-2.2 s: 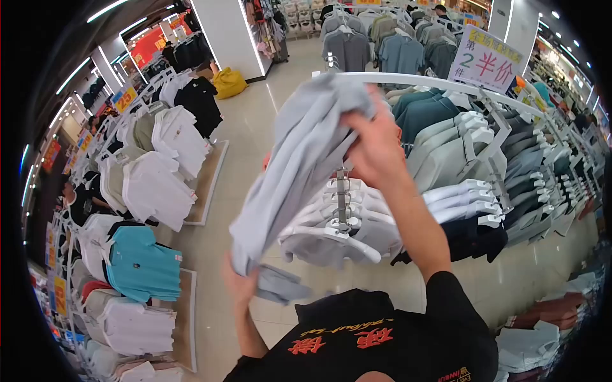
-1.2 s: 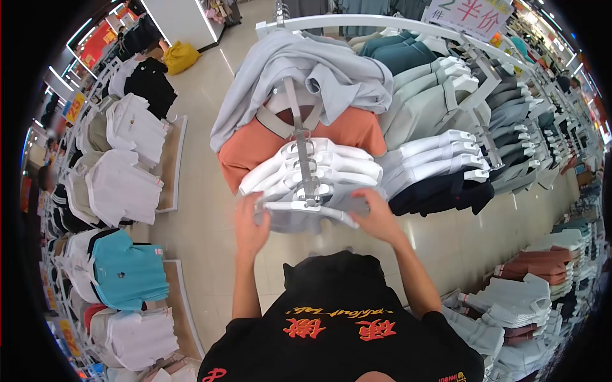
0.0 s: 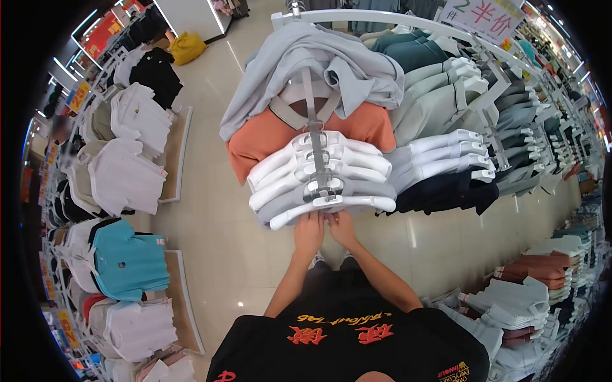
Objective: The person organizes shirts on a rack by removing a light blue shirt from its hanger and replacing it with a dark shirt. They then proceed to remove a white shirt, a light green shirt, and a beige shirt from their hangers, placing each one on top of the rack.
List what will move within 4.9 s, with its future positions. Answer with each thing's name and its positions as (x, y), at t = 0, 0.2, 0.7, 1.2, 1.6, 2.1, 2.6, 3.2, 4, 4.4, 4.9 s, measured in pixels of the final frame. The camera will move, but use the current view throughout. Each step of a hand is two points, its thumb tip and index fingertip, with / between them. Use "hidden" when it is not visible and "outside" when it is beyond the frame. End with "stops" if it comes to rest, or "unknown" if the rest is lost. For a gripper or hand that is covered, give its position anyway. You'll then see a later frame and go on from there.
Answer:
light blue-gray shirt: (323, 198) (326, 200) (328, 213) (328, 218) (322, 217) (311, 211) (313, 209) (320, 218) (324, 231) (345, 250) (337, 269)
left hand: (321, 216)/(318, 210) (324, 218)/(322, 216) (316, 216)/(311, 213) (303, 235)/(300, 222) (285, 229)/(268, 227) (271, 210)/(241, 209) (253, 218)/(249, 211) (260, 212)/(257, 204) (306, 237)/(313, 232) (344, 246)/(345, 241) (343, 276)/(343, 269)
right hand: (326, 214)/(328, 210) (333, 219)/(330, 216) (356, 219)/(353, 211) (359, 219)/(361, 217) (361, 217)/(367, 206) (350, 214)/(353, 186) (350, 216)/(355, 187) (357, 212)/(356, 184) (361, 218)/(357, 194) (370, 222)/(370, 202) (363, 215)/(357, 197)

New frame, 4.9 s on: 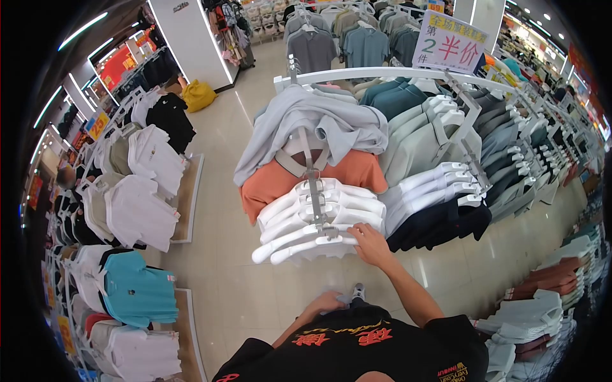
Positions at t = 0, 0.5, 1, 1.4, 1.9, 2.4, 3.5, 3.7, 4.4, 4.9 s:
light blue-gray shirt: (338, 299) (334, 295) (341, 288) (317, 289) (263, 301) (262, 181) (308, 137) (307, 135) (320, 142) (320, 142)
left hand: (345, 306)/(345, 300) (341, 307)/(341, 299) (334, 285)/(335, 277) (312, 299)/(289, 275) (304, 313)/(291, 297) (235, 317)/(223, 280) (239, 178)/(235, 167) (232, 187)/(222, 172) (361, 255)/(360, 246) (461, 244)/(469, 231)
right hand: (357, 246)/(351, 231) (356, 245)/(352, 235) (353, 275)/(354, 256) (320, 272)/(311, 261) (223, 293)/(228, 298) (333, 7)/(315, 12) (375, 167)/(369, 145) (376, 168)/(372, 144) (451, 253)/(448, 239) (462, 238)/(461, 234)

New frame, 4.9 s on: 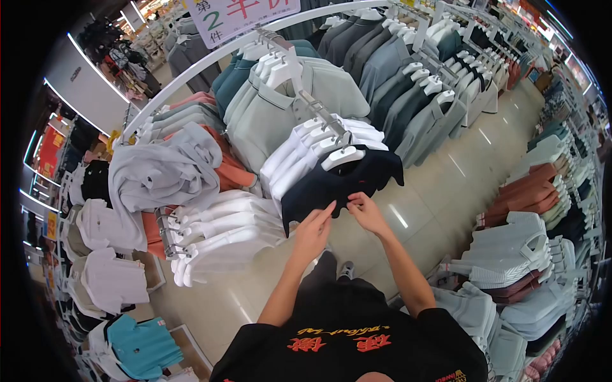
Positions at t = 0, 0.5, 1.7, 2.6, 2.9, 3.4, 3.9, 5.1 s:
dark navy shirt: (339, 186) (337, 177) (346, 177) (350, 179) (349, 182) (346, 186) (347, 189) (351, 181)
left hand: (330, 221)/(334, 202) (340, 187)/(337, 168) (350, 184)/(350, 187) (369, 197)/(364, 203) (365, 201)/(361, 203) (358, 202)/(351, 204) (338, 206)/(329, 210) (312, 199)/(302, 187)
right hand: (349, 205)/(350, 199) (342, 170)/(342, 173) (354, 185)/(358, 192) (369, 188)/(364, 183) (361, 198)/(361, 196) (358, 203)/(355, 189) (370, 195)/(369, 189) (372, 160)/(371, 147)

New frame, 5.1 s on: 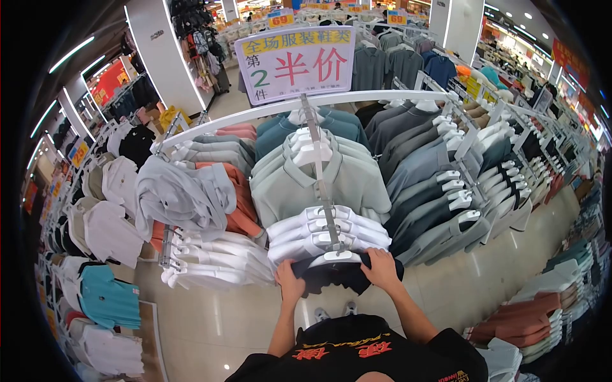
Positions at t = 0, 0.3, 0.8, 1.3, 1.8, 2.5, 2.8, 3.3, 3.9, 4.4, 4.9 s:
dark navy shirt: (337, 276) (331, 283) (331, 286) (347, 296) (352, 305) (330, 332) (319, 318) (381, 169) (327, 141) (312, 139) (307, 153)
left hand: (298, 275)/(293, 262) (283, 280)/(286, 272) (292, 284)/(294, 281) (317, 307)/(320, 306) (322, 309)/(323, 307) (339, 353)/(317, 336) (353, 343)/(345, 324) (247, 280)/(235, 262) (266, 156)/(263, 143) (249, 203)/(240, 180) (323, 280)/(323, 265)
right hand: (363, 266)/(367, 253) (363, 268)/(369, 255) (351, 278)/(353, 264) (375, 288)/(375, 269) (381, 294)/(380, 286) (333, 329)/(322, 319) (319, 329)/(299, 307) (467, 91)/(460, 81) (400, 131)/(397, 121) (389, 191)/(397, 163) (340, 285)/(337, 277)

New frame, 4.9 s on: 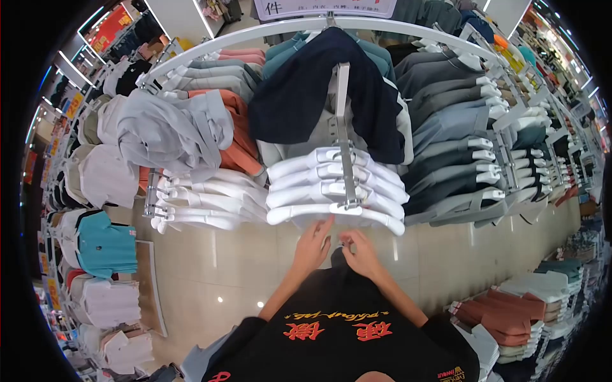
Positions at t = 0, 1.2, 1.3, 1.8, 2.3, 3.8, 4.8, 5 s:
left hand: (328, 238)/(331, 221) (339, 225)/(337, 218) (340, 223)/(338, 216) (344, 220)/(343, 218) (343, 226)/(343, 220) (350, 228)/(342, 231) (309, 232)/(306, 220) (320, 231)/(309, 215)
right hand: (346, 246)/(344, 237) (342, 218)/(340, 213) (342, 217)/(340, 212) (348, 218)/(345, 216) (347, 220)/(347, 221) (348, 228)/(345, 226) (372, 229)/(379, 214) (373, 227)/(383, 209)

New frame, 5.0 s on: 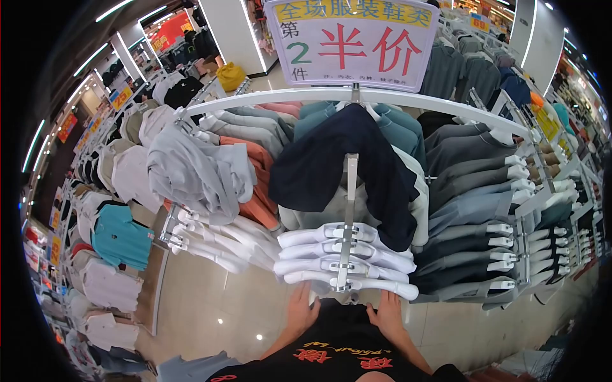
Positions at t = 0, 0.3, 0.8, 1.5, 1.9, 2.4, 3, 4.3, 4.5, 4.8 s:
white shirt with red tag: (344, 278) (343, 276) (341, 275) (333, 271) (320, 275) (318, 281) (322, 276) (356, 304) (363, 316) (359, 331)
left hand: (316, 298)/(309, 282) (325, 295)/(313, 278) (308, 297)/(308, 295) (303, 272)/(307, 259) (279, 278)/(276, 255) (279, 279)/(290, 273) (285, 271)/(290, 268) (325, 301)/(329, 300) (332, 313)/(335, 311) (339, 333)/(338, 330)
right hand: (368, 305)/(382, 290) (361, 305)/(376, 282) (382, 305)/(383, 302) (362, 279)/(366, 266) (356, 283)/(362, 270) (355, 286)/(361, 273) (361, 287)/(366, 274) (391, 301)/(385, 291) (397, 312)/(388, 312) (383, 328)/(372, 324)

